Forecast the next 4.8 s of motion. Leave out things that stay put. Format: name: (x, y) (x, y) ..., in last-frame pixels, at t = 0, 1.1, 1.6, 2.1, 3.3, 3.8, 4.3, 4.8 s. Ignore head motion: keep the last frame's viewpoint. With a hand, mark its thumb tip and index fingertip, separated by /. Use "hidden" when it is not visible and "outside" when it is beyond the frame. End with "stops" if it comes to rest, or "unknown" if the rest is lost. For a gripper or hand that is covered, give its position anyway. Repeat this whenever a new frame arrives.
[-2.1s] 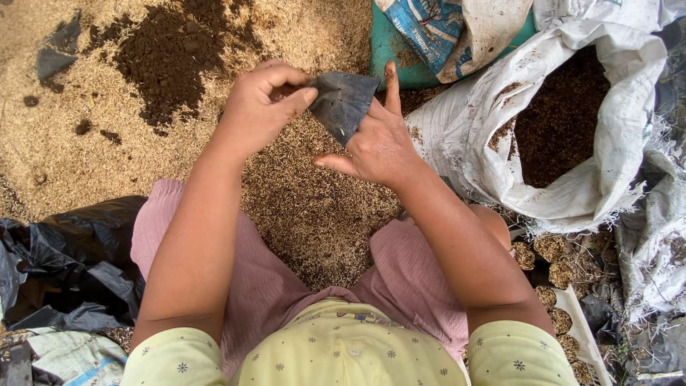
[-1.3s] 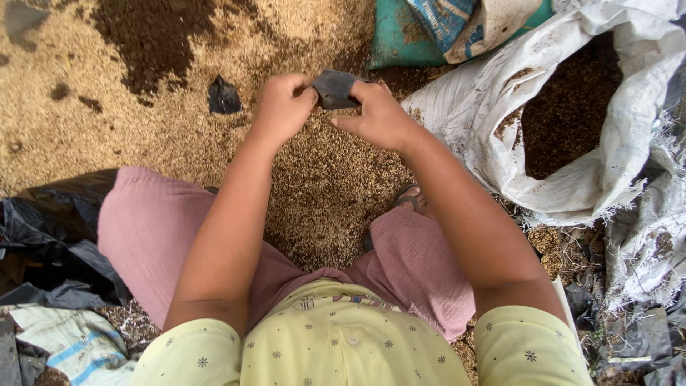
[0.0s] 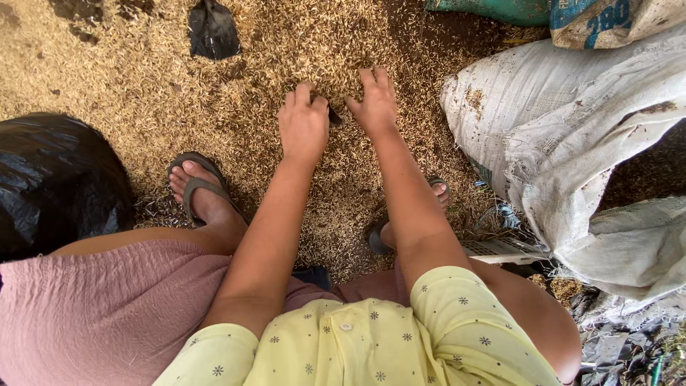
left hand: (323, 107)/(320, 107) (312, 118)/(317, 95) (315, 113)/(321, 100) (324, 110)/(309, 92) (308, 113)/(316, 98) (302, 114)/(314, 94) (307, 109)/(308, 96) (306, 106)/(307, 105)
right hand: (346, 103)/(361, 72) (343, 99)/(328, 101) (340, 102)/(339, 77) unknown

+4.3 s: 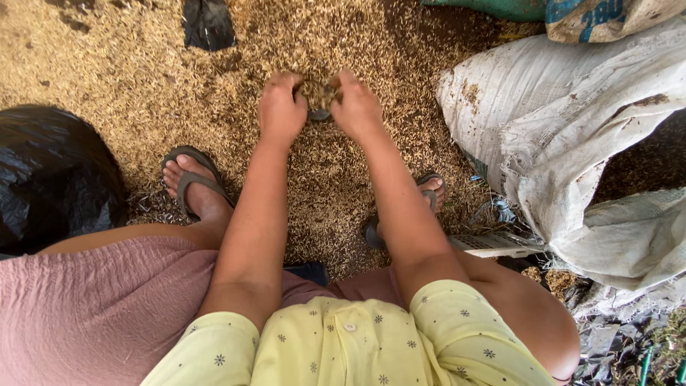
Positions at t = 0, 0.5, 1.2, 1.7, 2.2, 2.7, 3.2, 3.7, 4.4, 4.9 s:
left hand: (299, 99)/(301, 86) (298, 96)/(299, 95) (305, 95)/(306, 95) (321, 103)/(320, 101) (319, 112)/(329, 112) (309, 101)/(309, 83) (303, 95)/(307, 95) (313, 92)/(309, 85) (317, 92)/(318, 97) (311, 99)/(310, 84)
right hand: (332, 110)/(332, 93) (322, 95)/(329, 93) (326, 109)/(318, 107) (348, 99)/(353, 77) (351, 117)/(365, 88) (344, 88)/(338, 82) (324, 111)/(322, 115) (332, 116)/(342, 94) (325, 110)/(325, 108) (328, 108)/(340, 86)

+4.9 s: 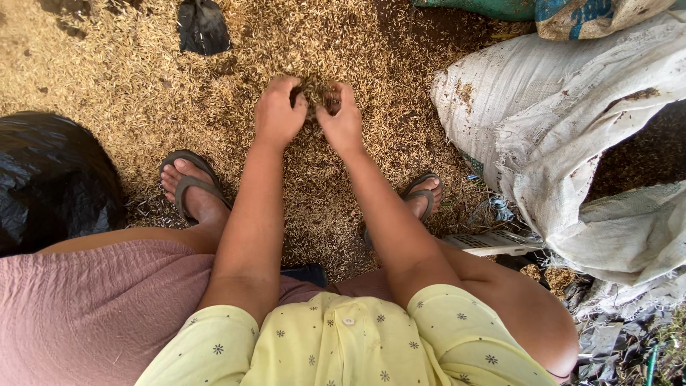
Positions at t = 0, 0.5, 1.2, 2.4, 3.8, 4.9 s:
left hand: (301, 101)/(300, 86) (313, 93)/(315, 97) (316, 124)/(313, 119) (293, 102)/(291, 99) (299, 94)/(301, 96) (296, 106)/(290, 89)
right hand: (319, 110)/(330, 87) (323, 121)/(320, 112) (341, 92)/(346, 84) (313, 92)/(313, 82) (315, 109)/(310, 102) (328, 92)/(323, 83)

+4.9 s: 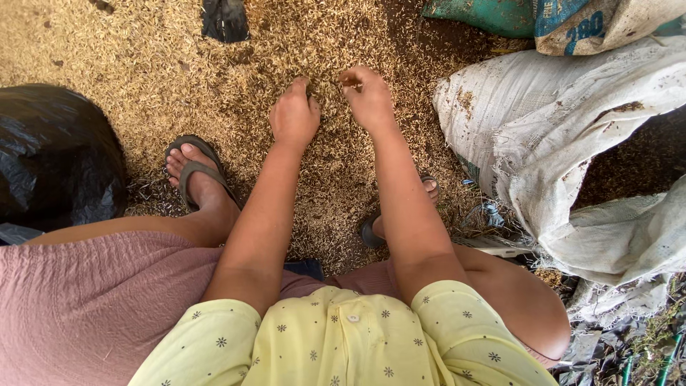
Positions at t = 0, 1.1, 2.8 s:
small black plastic seedling bag: (322, 96) (329, 96) (501, 282)
left hand: (309, 101)/(305, 84) (319, 95)/(316, 97) unknown
right hand: (342, 89)/(339, 80) (337, 94)/(338, 98) (513, 290)/(508, 291)

